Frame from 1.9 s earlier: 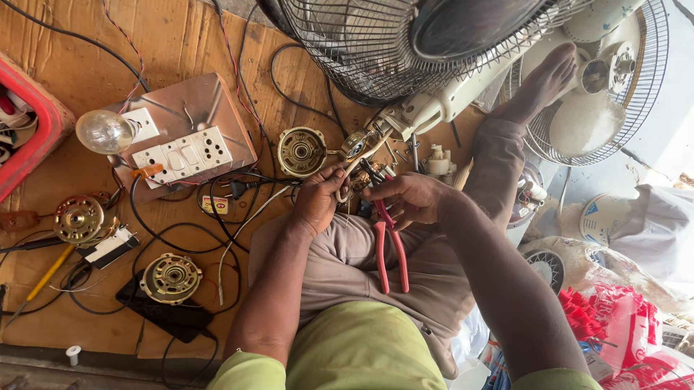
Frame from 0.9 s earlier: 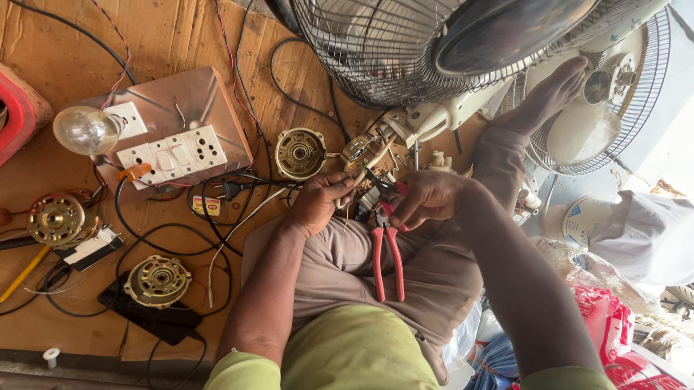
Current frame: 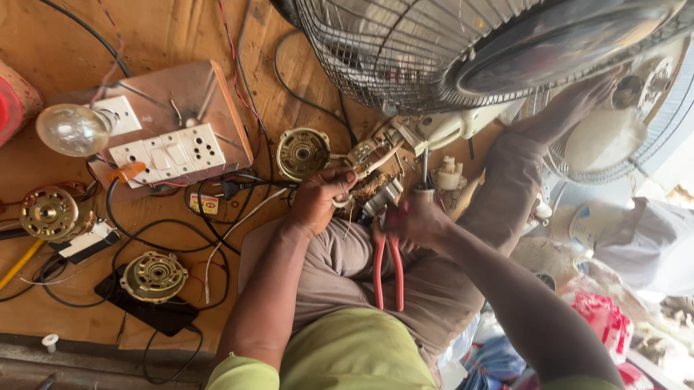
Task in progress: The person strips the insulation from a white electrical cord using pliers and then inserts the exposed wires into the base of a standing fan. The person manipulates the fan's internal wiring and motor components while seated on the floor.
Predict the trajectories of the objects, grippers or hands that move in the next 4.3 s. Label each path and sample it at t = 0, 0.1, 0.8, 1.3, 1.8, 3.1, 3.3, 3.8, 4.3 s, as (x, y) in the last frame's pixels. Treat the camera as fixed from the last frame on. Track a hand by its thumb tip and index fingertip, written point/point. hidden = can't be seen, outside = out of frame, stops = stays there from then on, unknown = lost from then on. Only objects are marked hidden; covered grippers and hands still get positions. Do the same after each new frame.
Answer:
small red-handled wire cutter: (393, 219) (391, 224) (375, 203) (393, 233) (356, 205) (370, 200) (371, 199) (370, 195) (372, 210)
short white sleeved wire: (343, 197) (342, 196) (341, 197) (331, 178) (325, 180) (335, 187) (343, 188) (338, 188) (357, 198)
left hand: (351, 179)/(355, 176) (348, 180)/(351, 180) (343, 168)/(348, 174) (334, 192)/(334, 175) (338, 193)/(334, 193) (338, 198)/(345, 199) (339, 199)/(348, 196) (342, 205)/(349, 197) (247, 208)/(234, 192)
right hand: (382, 235)/(385, 228) (389, 254)/(386, 230) (365, 203)/(363, 213) (383, 250)/(378, 241) (342, 227)/(338, 211) (347, 209)/(346, 203) (353, 208)/(349, 199) (351, 197)/(349, 197) (355, 231)/(352, 216)

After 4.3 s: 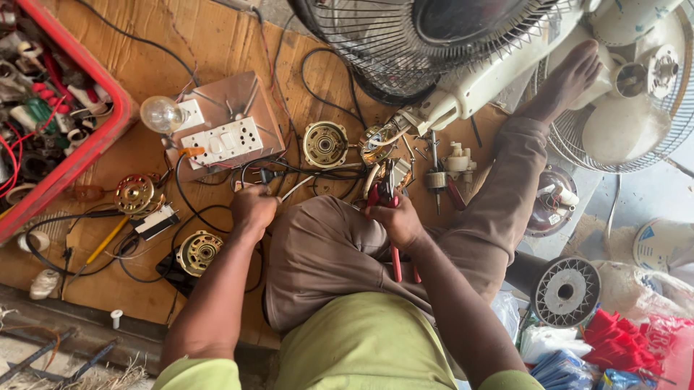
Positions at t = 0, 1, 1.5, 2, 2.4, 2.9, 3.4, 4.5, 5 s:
small red-handled wire cutter: (386, 191) (398, 232) (392, 242) (389, 244) (388, 242) (386, 232) stops
short white sleeved wire: (371, 180) (355, 203) (361, 207) stops
left hand: (277, 200)/(267, 188) (359, 198)/(364, 199) (360, 208)/(365, 211) (358, 209)/(364, 212) (359, 209)/(365, 212) (359, 209)/(364, 212) (358, 215)/(363, 218) (355, 217)/(362, 218) (358, 222)/(364, 217)
right hand: (370, 210)/(368, 198) (392, 245)/(392, 248) (377, 248)/(386, 260) (379, 249)/(382, 260) (379, 251)/(379, 259) (376, 256)/(388, 258) (373, 258)/(382, 260) (383, 264)/(394, 259) (379, 263)/(397, 255)

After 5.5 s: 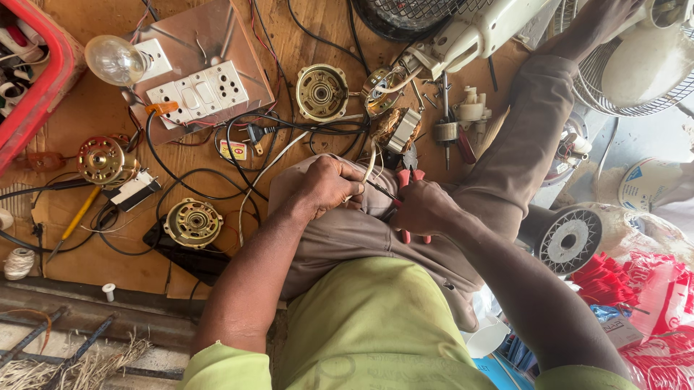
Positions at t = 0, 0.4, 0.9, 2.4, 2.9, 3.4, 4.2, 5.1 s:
right hand: (396, 223)/(406, 214) (392, 232)/(408, 221) (392, 232)/(408, 218) (392, 230)/(408, 219) (392, 231)/(406, 223) (396, 229)/(408, 221) (392, 231)/(409, 230) (394, 231)/(413, 222)

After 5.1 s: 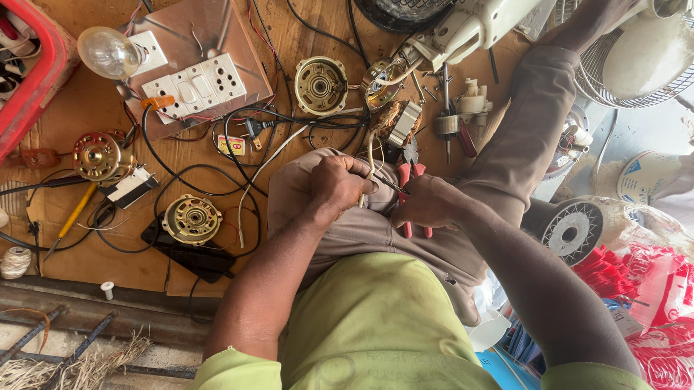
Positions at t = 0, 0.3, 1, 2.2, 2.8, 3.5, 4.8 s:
small red-handled wire cutter: (396, 190) (396, 189) (403, 168) (385, 191) (382, 189) (383, 193) (398, 193)
left hand: (375, 188)/(369, 175) (372, 187)/(367, 176) (367, 179)/(374, 172) (357, 162)/(362, 161) (358, 164)/(363, 161) (360, 167)/(362, 167) (354, 174)/(360, 181)
right hand: (395, 224)/(414, 215) (401, 218)/(413, 206) (400, 200)/(406, 191) (380, 213)/(384, 215) (378, 224)/(381, 220) (378, 217)/(383, 220) (400, 228)/(392, 226)

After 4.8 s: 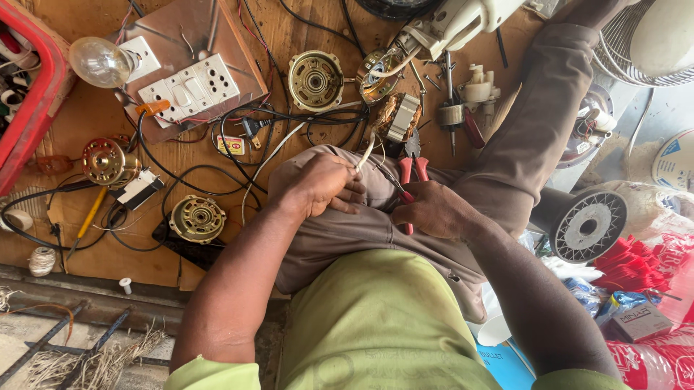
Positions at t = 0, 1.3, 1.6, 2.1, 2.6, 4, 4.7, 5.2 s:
small red-handled wire cutter: (401, 191) (391, 190) (391, 190) (394, 189) (410, 223) (408, 187) (457, 210) (512, 242)
short white sleeved wire: (365, 156) (366, 162) (367, 162) (365, 162) (360, 156) (376, 135) hidden hidden
left hand: (355, 171)/(363, 178) (362, 181)/(363, 167) (364, 182)/(363, 168) (361, 175)/(363, 168) (354, 163)/(362, 170) (364, 94)/(360, 80) (405, 64)/(398, 80) (388, 68)/(395, 72)
right hand: (401, 227)/(394, 225) (389, 219)/(404, 211) (390, 216)/(406, 212) (390, 217)/(398, 208) (402, 168)/(401, 175) (396, 199)/(398, 186) (483, 224)/(476, 199) (504, 263)/(523, 232)

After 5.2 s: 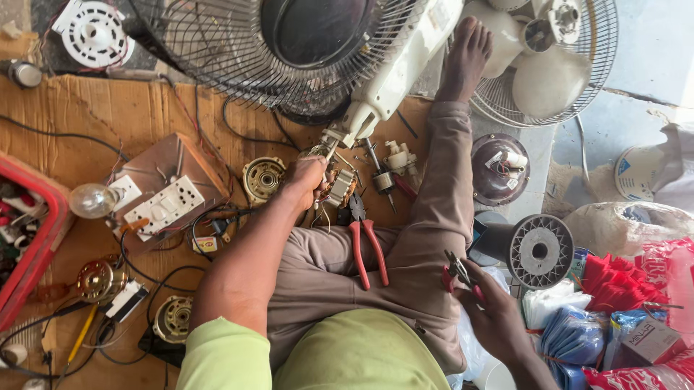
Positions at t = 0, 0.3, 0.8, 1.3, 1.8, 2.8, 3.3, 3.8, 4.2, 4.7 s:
small red-handled wire cutter: (458, 275) (451, 287) (448, 228) (381, 128) (378, 130) (398, 148) (399, 202) (391, 244) (360, 290) (351, 291)
long white cord sleeve: (329, 154) (329, 156) (332, 155) (335, 157) (330, 163) (226, 202) (271, 190) (339, 217) (347, 217) (348, 244)
left hand: (324, 164)/(331, 165) (324, 163)/(329, 167) (326, 155)/(331, 162) (328, 162)/(331, 165) (323, 166)/(329, 168) (187, 279)/(203, 268) (266, 263)/(276, 258) (297, 274)/(312, 265) (326, 264)/(336, 252) (316, 263)/(330, 253)
right hand: (457, 296)/(464, 265) (437, 303)/(443, 264) (449, 240)/(447, 217) (345, 114)/(383, 132) (350, 115)/(378, 129) (390, 133)/(389, 142) (377, 217)/(386, 220) (379, 264)/(377, 261) (352, 330)/(344, 294) (354, 327)/(333, 287)

